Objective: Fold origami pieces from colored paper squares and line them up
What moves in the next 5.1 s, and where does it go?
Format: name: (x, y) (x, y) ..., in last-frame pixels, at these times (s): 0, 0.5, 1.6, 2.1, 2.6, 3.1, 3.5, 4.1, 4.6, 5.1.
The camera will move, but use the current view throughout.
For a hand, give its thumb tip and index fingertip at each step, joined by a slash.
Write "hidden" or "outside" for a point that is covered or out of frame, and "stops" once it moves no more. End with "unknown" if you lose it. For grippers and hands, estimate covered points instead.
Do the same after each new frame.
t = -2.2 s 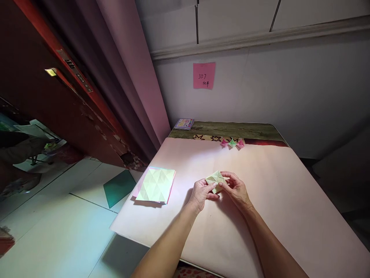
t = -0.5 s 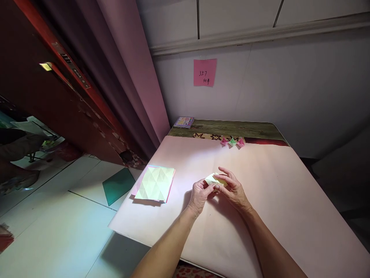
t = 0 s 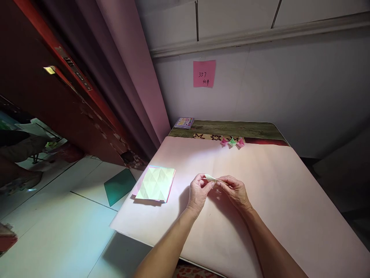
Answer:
small yellow-green origami piece: (211, 178) (214, 185) (215, 176) (214, 176) (217, 180) (217, 180) (218, 179) (216, 182) (214, 183) (216, 184)
left hand: (215, 181)/(212, 178) (218, 183)/(213, 186) (216, 182)/(214, 182) (214, 181)/(212, 180) (213, 184)/(215, 182) (212, 190)/(216, 174) (211, 190)/(215, 176) (210, 192)/(217, 186) (222, 189)/(219, 189) (223, 185)/(220, 189)
right hand: (218, 183)/(216, 182) (218, 183)/(218, 186) (222, 182)/(221, 177) (222, 182)/(220, 181) (219, 181)/(219, 185) (218, 181)/(219, 186) (217, 182)/(217, 185) (214, 194)/(214, 187) (219, 185)/(216, 180) (221, 179)/(221, 183)

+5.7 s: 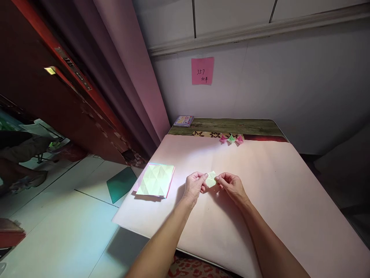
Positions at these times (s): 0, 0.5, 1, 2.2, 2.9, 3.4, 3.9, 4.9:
small yellow-green origami piece: (210, 179) (209, 181) (209, 181) (208, 179) (208, 181) (209, 177) (208, 172) (208, 164)
left hand: (209, 174)/(205, 179) (213, 175)/(211, 176) (204, 183)/(209, 184) (202, 177)/(205, 176) (204, 180)/(207, 176) (207, 176)/(210, 175) (205, 169)/(207, 169) (204, 167)/(201, 167)
right hand: (216, 177)/(218, 183) (214, 178)/(215, 180) (217, 184)/(212, 182) (214, 178)/(215, 178) (212, 180)/(213, 180) (210, 176)/(210, 177) (209, 172)/(209, 173) (220, 164)/(219, 163)

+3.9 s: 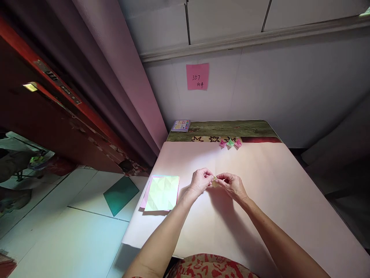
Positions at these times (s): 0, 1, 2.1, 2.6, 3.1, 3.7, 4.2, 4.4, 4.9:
left hand: (212, 178)/(214, 178) (212, 177)/(209, 177) (210, 183)/(210, 185) (208, 182)/(211, 184) (212, 186)/(213, 188) (212, 183)/(211, 182) stops
right hand: (216, 180)/(216, 180) (227, 173)/(225, 171) (214, 184)/(214, 181) (219, 181)/(216, 184) (218, 186)/(220, 188) (219, 182)/(220, 182) (219, 180)/(220, 182) (219, 180)/(220, 182) (217, 182)/(217, 182)

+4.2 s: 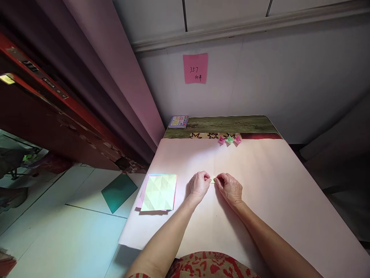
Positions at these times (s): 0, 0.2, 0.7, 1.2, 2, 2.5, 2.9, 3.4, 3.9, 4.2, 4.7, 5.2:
small yellow-green origami piece: (213, 181) (212, 181) (211, 178) (212, 178) (216, 180) (217, 171) (220, 171) (219, 171) (216, 172) (214, 172) (214, 177) (215, 173)
left hand: (208, 180)/(211, 180) (208, 180)/(211, 181) (208, 181)/(211, 182) (212, 180)/(210, 180) (215, 172)/(213, 176) (223, 177)/(218, 185) (222, 179)/(213, 177) (220, 176)/(214, 177) (216, 173)/(212, 176) (216, 173)/(215, 176) (217, 179)/(212, 175) (221, 177)/(215, 177)
right hand: (217, 178)/(218, 181) (217, 178)/(218, 180) (215, 180)/(215, 180) (212, 180)/(216, 179) (218, 176)/(216, 174) (220, 172)/(221, 177) (224, 174)/(223, 178) (222, 174)/(221, 177) (221, 175)/(220, 175) (218, 178)/(217, 177) (216, 178)/(216, 179) (218, 175)/(218, 174)

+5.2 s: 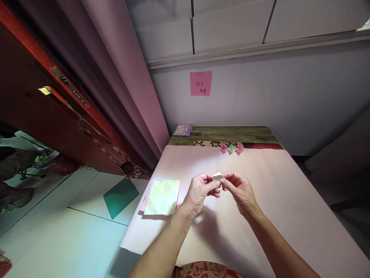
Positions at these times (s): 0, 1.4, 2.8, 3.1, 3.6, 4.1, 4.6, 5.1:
small yellow-green origami piece: (217, 177) (217, 179) (210, 188) (210, 188) (212, 189) (215, 191) (215, 191) (248, 152)
right hand: (220, 180)/(221, 179) (221, 183)/(218, 178) (233, 182)/(231, 187) (222, 187)/(222, 190) (217, 190)/(218, 192) (224, 191)/(224, 191) (223, 191)/(223, 192) (255, 156)/(254, 158)

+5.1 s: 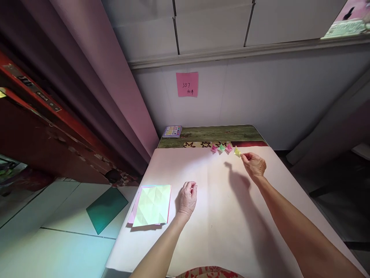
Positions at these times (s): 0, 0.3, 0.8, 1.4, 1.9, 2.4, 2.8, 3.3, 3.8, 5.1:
creased yellow-green paper square: (153, 205) (153, 205) (153, 205) (153, 205) (154, 201) (146, 200) (200, 183) (209, 197) (208, 199) (208, 195)
left hand: (194, 186)/(196, 186) (195, 187)/(197, 185) (194, 187)/(197, 185) (201, 193)/(202, 187) (166, 209)/(161, 199) (147, 208)/(151, 213) (195, 204)/(203, 198) (206, 218)/(204, 198) (196, 211)/(206, 208) (210, 209)/(210, 200)
right hand: (243, 156)/(243, 157) (242, 149)/(243, 150) (239, 151)/(240, 152) (223, 177)/(223, 181) (223, 196)/(223, 201) (224, 197)/(224, 201) (221, 200)/(222, 185) (230, 205)/(218, 199) (221, 211)/(213, 205) (216, 190)/(221, 194)

